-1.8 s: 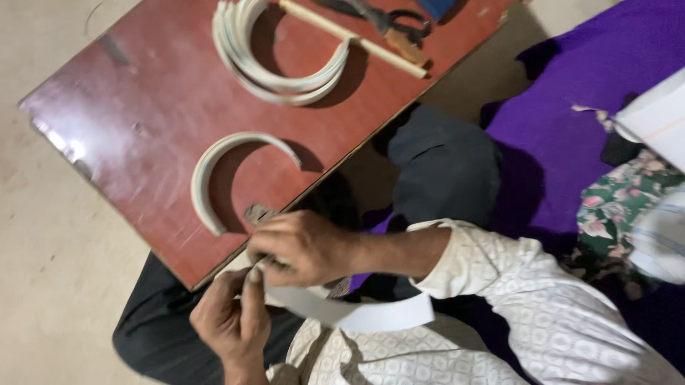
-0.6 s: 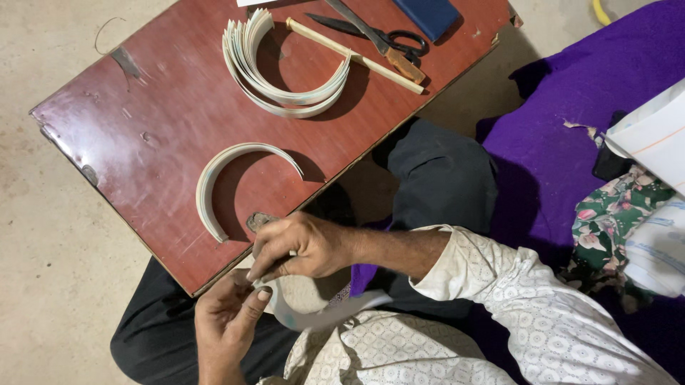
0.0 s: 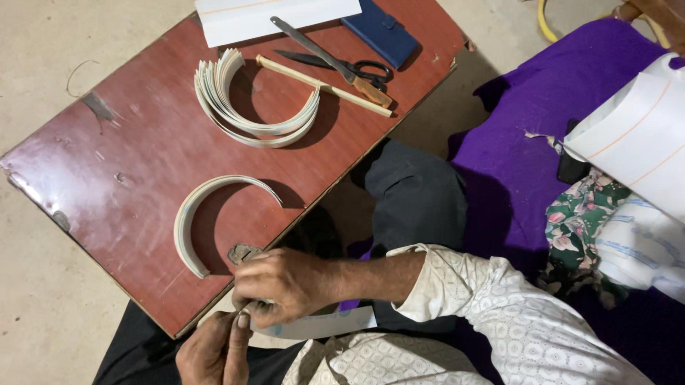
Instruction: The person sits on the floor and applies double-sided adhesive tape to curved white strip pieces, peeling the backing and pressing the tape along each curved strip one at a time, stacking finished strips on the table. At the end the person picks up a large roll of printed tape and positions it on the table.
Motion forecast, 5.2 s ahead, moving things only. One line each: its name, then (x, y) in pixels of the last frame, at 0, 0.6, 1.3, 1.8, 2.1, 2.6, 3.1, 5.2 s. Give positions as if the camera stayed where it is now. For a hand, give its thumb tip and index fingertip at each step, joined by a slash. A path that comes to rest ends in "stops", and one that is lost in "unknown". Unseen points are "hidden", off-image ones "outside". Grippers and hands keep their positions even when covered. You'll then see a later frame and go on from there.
white curved strip with blue print: (312, 325) (248, 313) (168, 199) (241, 133) (246, 141) hidden hidden hidden
left hand: (243, 314)/(245, 317) (144, 348)/(177, 346) (30, 253)/(38, 217) (192, 277)/(182, 268) (205, 280)/(199, 277) (246, 263)/(239, 262) (242, 255)/(235, 249) (240, 248)/(238, 241)
right hand: (252, 314)/(245, 303) (254, 264)/(241, 242) (276, 179)/(272, 168) (287, 152)/(296, 142) (282, 158)/(289, 144) (252, 186)/(263, 177) (249, 182)/(248, 169) unknown

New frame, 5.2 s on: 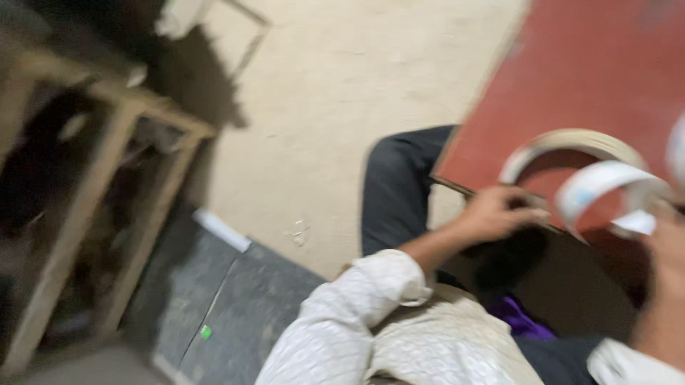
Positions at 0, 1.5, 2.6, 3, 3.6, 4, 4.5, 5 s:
white curved strip with blue print: hidden (531, 288) (516, 354) (523, 359) (532, 364) (532, 362) (522, 333) (563, 299)
left hand: (551, 215)/(546, 207) (538, 237)/(537, 233) (539, 242)/(547, 235) (546, 251)/(549, 238) (548, 252)/(550, 241) (557, 252)/(552, 250) (568, 240)/(552, 241) (524, 220)/(521, 228)

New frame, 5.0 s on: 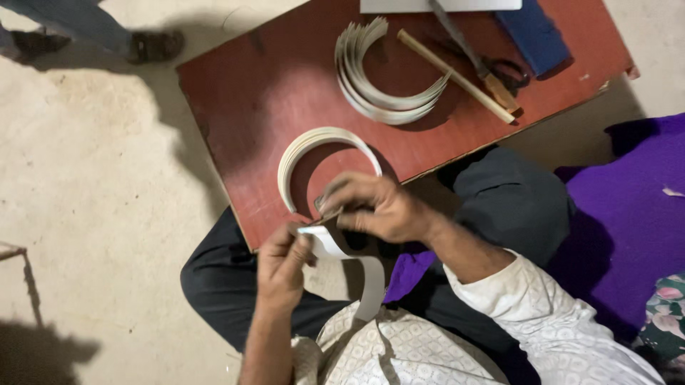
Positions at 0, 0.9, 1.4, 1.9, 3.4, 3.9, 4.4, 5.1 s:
white curved strip with blue print: (366, 262) (342, 246) (339, 252) (346, 262) (293, 231) (310, 231) (290, 164) (360, 103)
left hand: (301, 236)/(309, 240) (328, 247)/(323, 238) (330, 249)/(324, 258) (323, 234)/(317, 249) (200, 209)/(224, 219) (230, 199)/(249, 210) (183, 144)/(204, 155) (284, 214)/(280, 208)
right hand: (343, 223)/(332, 214) (338, 238)/(331, 229) (340, 248)/(338, 235) (338, 230)/(341, 219) (356, 238)/(340, 214) (348, 229)/(334, 175) (376, 184)/(375, 176) (392, 128)/(399, 115)

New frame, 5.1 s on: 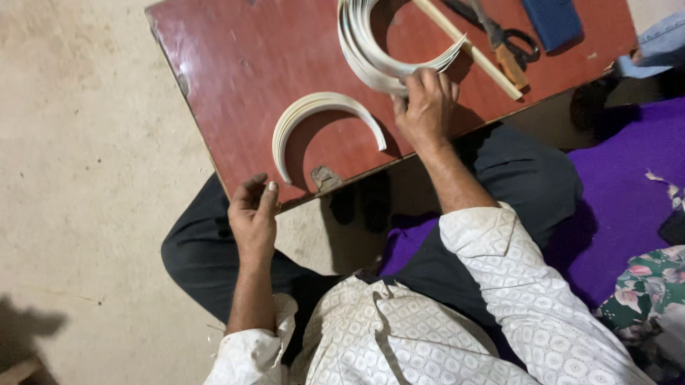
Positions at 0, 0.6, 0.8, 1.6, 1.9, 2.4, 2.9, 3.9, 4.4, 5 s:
white curved strip with blue print and orange edge: hidden hidden (309, 114) (319, 194) (323, 201) (339, 255) (373, 274) (370, 283) stops
left hand: (272, 185)/(266, 178) (304, 188)/(300, 195) (303, 187)/(300, 196) (336, 191)/(323, 161) (334, 192)/(335, 183) (339, 197)/(334, 189) (319, 195)/(315, 180) (325, 201)/(321, 188) (324, 202)/(324, 198) (308, 191)/(304, 204)
right hand: (391, 97)/(401, 83) (370, 111)/(378, 110) (372, 107)/(379, 107) (353, 170)/(362, 156) (352, 171)/(353, 145) (344, 168)/(338, 153) (339, 189)/(331, 177) (340, 191)/(334, 183) (336, 196)/(335, 193) (331, 185)/(336, 175)

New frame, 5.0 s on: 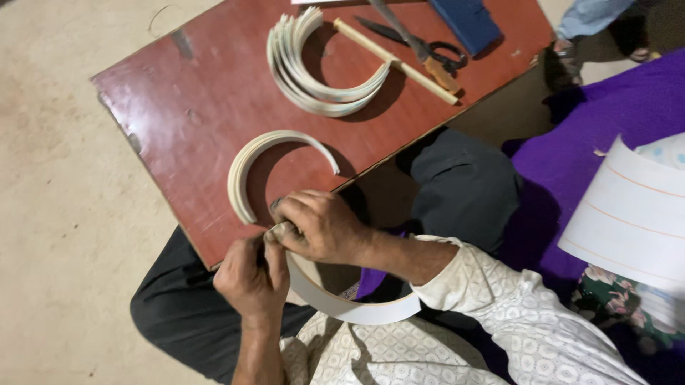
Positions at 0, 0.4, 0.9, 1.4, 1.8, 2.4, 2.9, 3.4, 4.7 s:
white curved strip with blue print and orange edge: (340, 308) (324, 277) (336, 277) (344, 298) (288, 271) (235, 216) (229, 216) (287, 92) hidden
left hand: (262, 233)/(262, 245) (266, 252)/(270, 253) (288, 257)/(288, 251) (285, 248)/(281, 263) (210, 272)/(227, 279) (136, 240)/(160, 237) (107, 251)/(137, 241) (203, 198)/(202, 185) (256, 219)/(257, 223)
right hand: (285, 222)/(288, 212) (296, 243)/(276, 231) (297, 243)/(294, 233) (297, 245)/(290, 237) (311, 179)/(308, 169) (328, 207)/(322, 196) (335, 189)/(323, 180) (347, 115)/(346, 109) (327, 137)/(334, 136)

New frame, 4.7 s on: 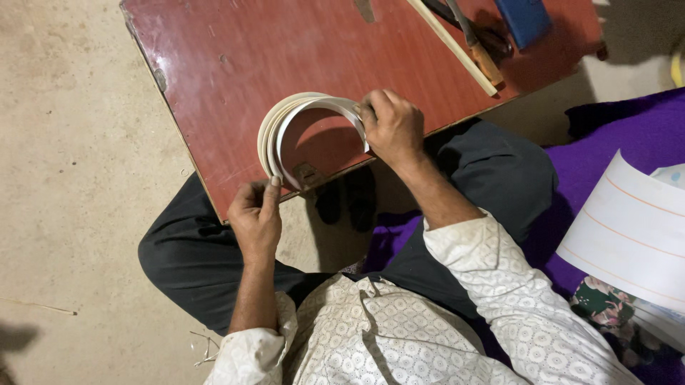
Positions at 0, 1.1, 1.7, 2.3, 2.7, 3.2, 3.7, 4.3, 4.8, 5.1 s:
white curved strip with blue print: hidden hidden hidden hidden hidden (304, 102) (299, 122) (295, 175) (341, 242) (349, 241)
left hand: (273, 180)/(273, 186) (271, 181)/(245, 163) (274, 183)/(263, 174) (287, 179)/(273, 169) (278, 175)/(268, 168) (289, 180)/(277, 190) (253, 169)/(240, 156) (258, 190)/(242, 179) (326, 197)/(314, 192) (312, 191)/(306, 177)
right hand: (360, 106)/(368, 107) (354, 115)/(358, 116) (365, 97)/(372, 100) (351, 111)/(361, 111) (357, 107)/(363, 108) (358, 107)/(367, 107) (355, 141)/(360, 136) (347, 187)/(336, 158) (331, 186)/(318, 168) (329, 178)/(321, 171)

